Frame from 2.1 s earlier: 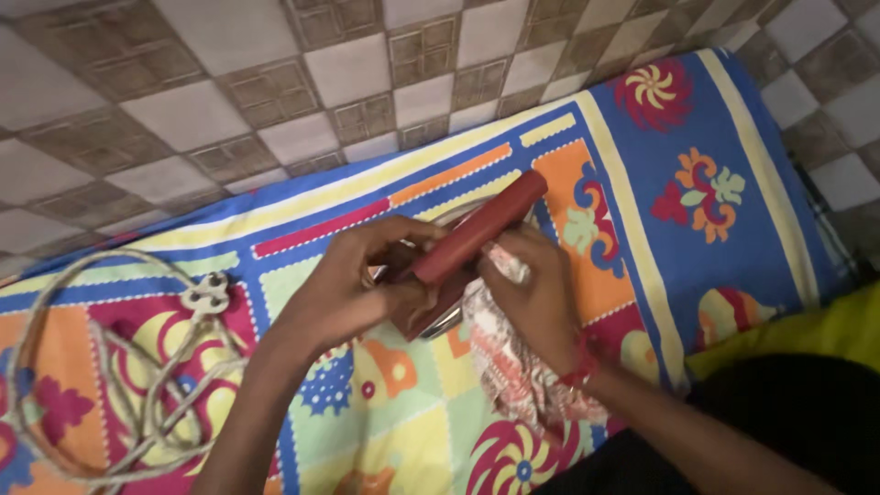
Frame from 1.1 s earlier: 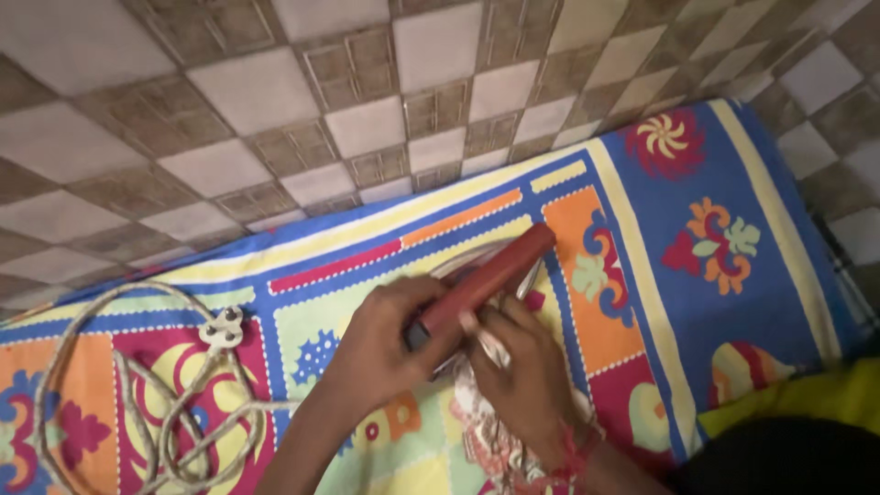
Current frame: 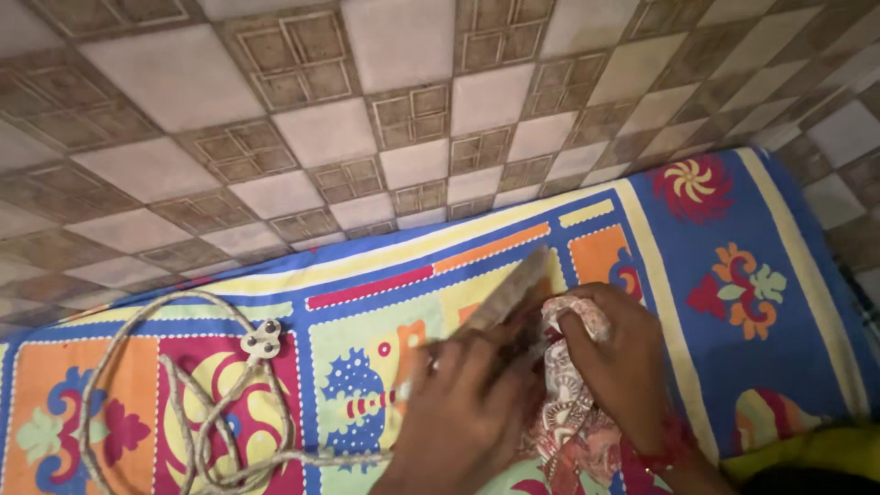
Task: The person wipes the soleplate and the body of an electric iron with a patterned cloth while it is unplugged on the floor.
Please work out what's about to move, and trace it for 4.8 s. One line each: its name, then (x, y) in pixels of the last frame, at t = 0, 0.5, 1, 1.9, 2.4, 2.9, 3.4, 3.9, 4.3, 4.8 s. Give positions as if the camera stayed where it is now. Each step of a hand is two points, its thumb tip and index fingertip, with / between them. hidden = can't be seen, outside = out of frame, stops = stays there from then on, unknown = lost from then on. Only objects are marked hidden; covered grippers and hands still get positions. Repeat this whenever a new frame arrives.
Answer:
electric iron with red handle: (502, 323) (514, 356) (517, 329) (532, 319) (534, 321) (546, 323) (548, 324) (542, 326) stops
white and orange patterned cloth: (571, 392) (711, 296) (660, 293) (603, 370) (617, 362) (608, 365) (603, 371) (625, 360) (611, 368) (610, 369)
left hand: (526, 385)/(515, 343) (522, 416)/(443, 377) (501, 411)/(436, 317) (515, 401)/(452, 302) (526, 411)/(458, 307) (528, 396)/(473, 311) (528, 397)/(469, 310) (534, 402)/(469, 310) (534, 395)/(467, 310) (531, 395)/(469, 310)
right hand: (568, 312)/(564, 297) (729, 270)/(704, 255) (706, 251)/(700, 238) (477, 366)/(459, 319) (495, 346)/(471, 312) (472, 361)/(459, 332) (469, 368)/(453, 340) (504, 339)/(483, 307) (479, 353)/(465, 324) (481, 349)/(466, 321)

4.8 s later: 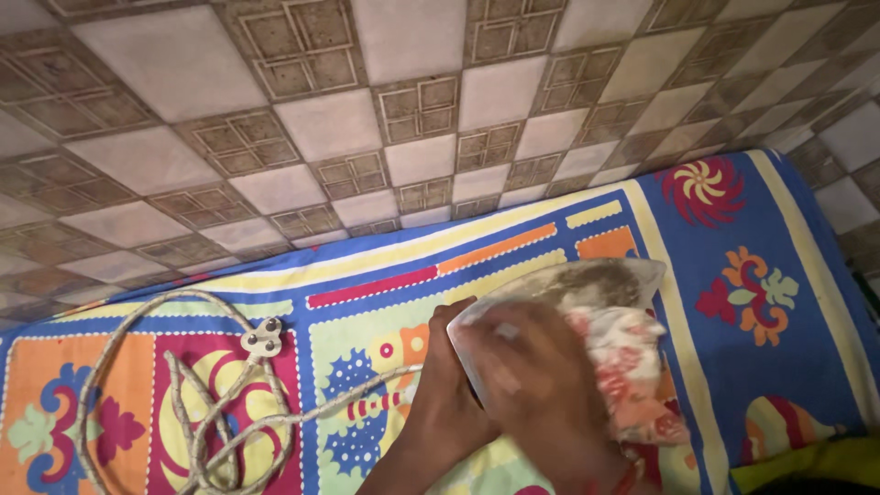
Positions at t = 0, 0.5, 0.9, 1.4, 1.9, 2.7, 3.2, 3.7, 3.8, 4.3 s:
electric iron with red handle: (550, 316) (549, 313) (537, 317) (533, 313) (543, 319) (544, 323) (538, 312) (525, 296) stops
white and orange patterned cloth: (622, 368) (609, 385) (648, 375) (653, 360) (617, 357) (611, 344) (617, 347) (636, 361) (642, 356) (608, 375)
left hand: (538, 392)/(477, 305) (518, 372)/(472, 301) (534, 396)/(466, 293) (529, 393)/(464, 291) (536, 396)/(479, 297) (540, 401)/(476, 298) (536, 390)/(472, 285) (505, 376)/(456, 271) (503, 372)/(455, 268) (503, 364)/(451, 260)
right hand: (489, 344)/(476, 315) (471, 370)/(465, 345) (515, 340)/(507, 315) (518, 328)/(513, 307) (507, 322)/(508, 292) (565, 296)/(546, 270) (612, 269)/(600, 249) (513, 333)/(501, 305) (522, 332)/(504, 301) (492, 361)/(468, 330)

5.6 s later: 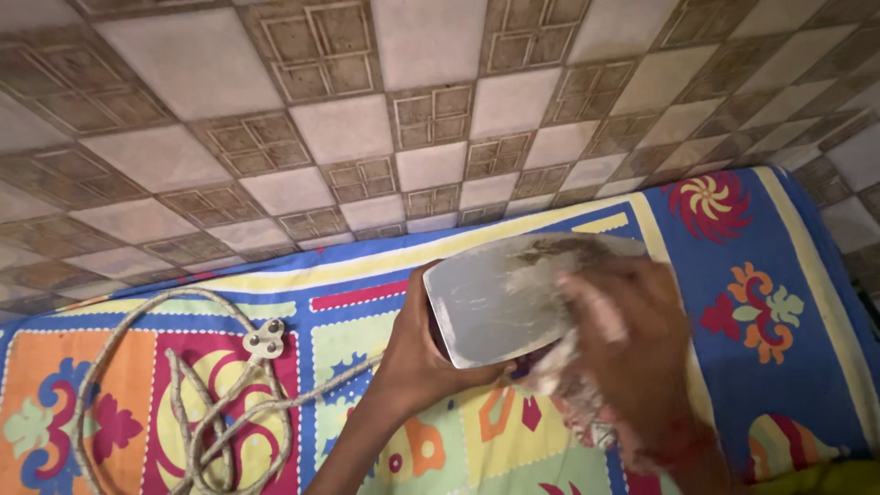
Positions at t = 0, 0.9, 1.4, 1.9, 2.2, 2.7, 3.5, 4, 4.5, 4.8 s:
electric iron with red handle: (527, 294) (528, 299) (537, 319) (531, 296) (524, 286) (524, 297) (531, 310) (526, 302) (516, 292) (520, 298)
white and orange patterned cloth: (584, 368) (611, 360) (649, 331) (607, 342) (615, 347) (582, 351) (607, 337) (610, 325) (597, 322) (721, 244)
left hand: (506, 370)/(457, 266) (511, 374)/(461, 267) (521, 384)/(475, 284) (513, 369)/(464, 263) (510, 365)/(460, 262) (517, 368)/(466, 266) (516, 375)/(472, 278) (514, 372)/(464, 272) (510, 365)/(458, 264) (517, 367)/(461, 265)
right hand: (571, 301)/(563, 274) (597, 284)/(600, 258) (550, 301)/(546, 269) (620, 269)/(626, 241) (555, 319)/(549, 294) (565, 307)/(558, 289) (594, 276)/(594, 248) (590, 284)/(590, 246) (621, 323)/(587, 240) (615, 284)/(629, 203)

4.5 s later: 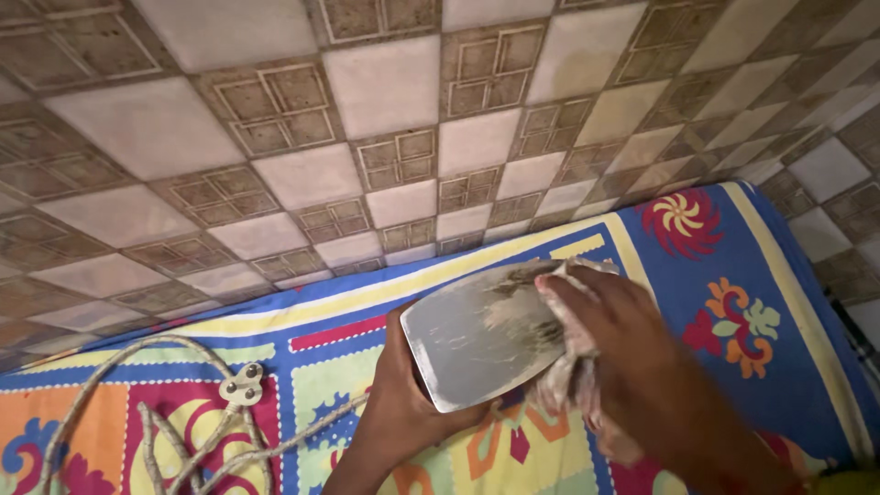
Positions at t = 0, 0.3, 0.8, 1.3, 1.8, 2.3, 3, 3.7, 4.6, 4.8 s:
electric iron with red handle: (498, 330) (501, 336) (515, 339) (516, 343) (518, 340) (513, 346) (524, 350) (515, 346) (511, 330) (510, 336)
white and orange patterned cloth: (577, 357) (689, 277) (483, 334) (492, 338) (510, 323) (528, 322) (479, 337) (539, 308) (505, 320) (580, 293)
left hand: (496, 405)/(439, 305) (502, 408)/(441, 305) (486, 399)/(442, 313) (488, 410)/(445, 312) (491, 413)/(433, 306) (504, 427)/(447, 321) (498, 411)/(453, 318) (511, 420)/(447, 318) (503, 409)/(441, 312) (512, 411)/(447, 310)
right hand: (602, 358)/(562, 276) (592, 319)/(599, 239) (466, 387)/(475, 332) (478, 382)/(484, 303) (492, 390)/(472, 322) (492, 368)/(485, 336) (477, 385)/(461, 339) (516, 354)/(496, 311) (489, 376)/(469, 344) (548, 324)/(539, 288)

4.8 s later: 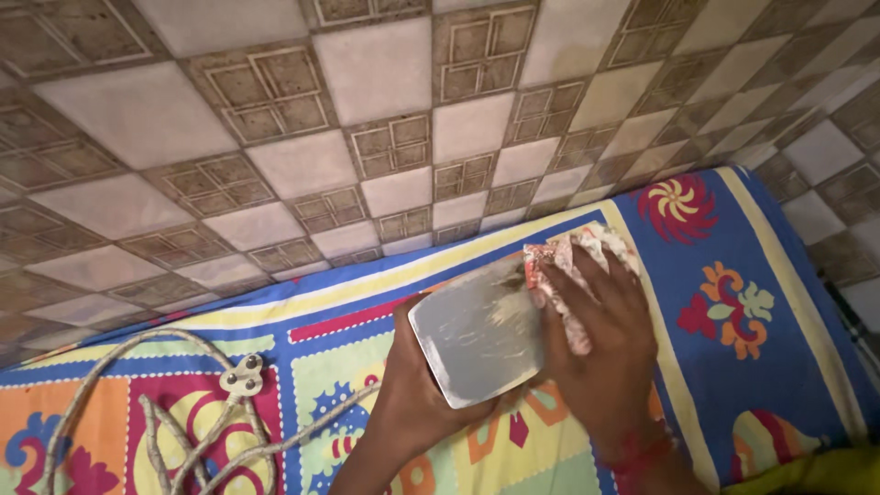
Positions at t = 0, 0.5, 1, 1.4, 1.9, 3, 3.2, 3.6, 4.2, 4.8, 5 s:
electric iron with red handle: (506, 320) (506, 321) (506, 318) (512, 317) (509, 311) (511, 320) (518, 322) (514, 321) (515, 322) (517, 336) (506, 325)
white and orange patterned cloth: (575, 275) (555, 279) (522, 296) (495, 320) (511, 361) (594, 281) (490, 315) (497, 311) (479, 311) (437, 347) (549, 268)
left hand: (509, 394)/(442, 296) (504, 398)/(442, 299) (502, 395)/(441, 296) (500, 396)/(442, 296) (499, 391)/(428, 293) (521, 397)/(450, 291) (509, 402)/(438, 292) (504, 398)/(441, 298) (505, 404)/(444, 300) (492, 403)/(460, 313) (509, 402)/(443, 304)
right hand: (543, 307)/(534, 271) (522, 325)/(504, 291) (492, 360)/(464, 320) (460, 392)/(433, 351) (536, 361)/(519, 311) (512, 354)/(499, 279) (488, 376)/(467, 301) (484, 356)/(476, 298) (466, 369)/(459, 309) (448, 390)/(435, 341) (537, 312)/(518, 270)

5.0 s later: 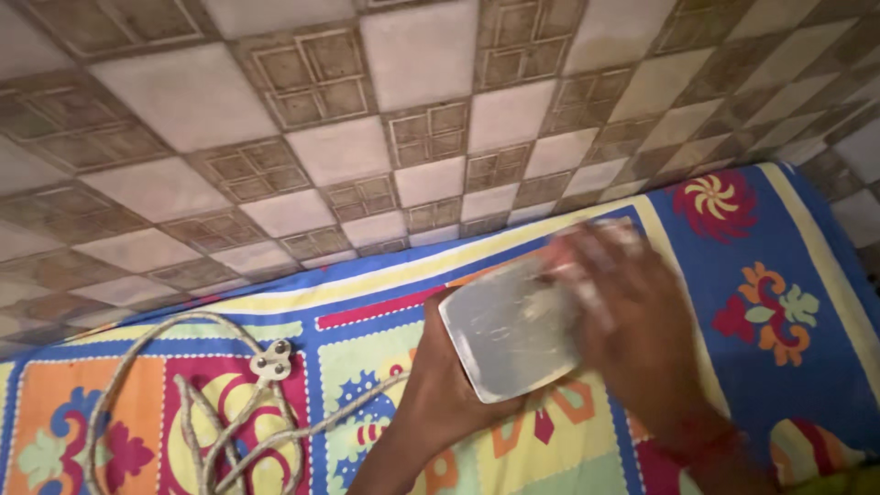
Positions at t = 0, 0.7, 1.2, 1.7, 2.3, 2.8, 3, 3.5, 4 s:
electric iron with red handle: (539, 318) (550, 324) (562, 324) (548, 315) (526, 340) (530, 338) (525, 344) stops
white and orange patterned cloth: (588, 261) (560, 288) (586, 276) (602, 268) (628, 286) (494, 340) (520, 331) (532, 337) (496, 342)
left hand: (540, 395)/(476, 294) (539, 404)/(472, 299) (554, 406)/(494, 301) (544, 394)/(479, 285) (504, 352)/(423, 318) (496, 381)/(496, 316) (506, 374)/(501, 324) (504, 375)/(499, 320) (498, 373)/(495, 321)
right hand: (574, 305)/(556, 262) (545, 329)/(532, 285) (556, 314)/(551, 266) (592, 293)/(578, 257) (657, 255)/(636, 259) (481, 378)/(477, 338) (516, 347)/(501, 319) (527, 349)/(506, 321) (507, 361)/(482, 332)

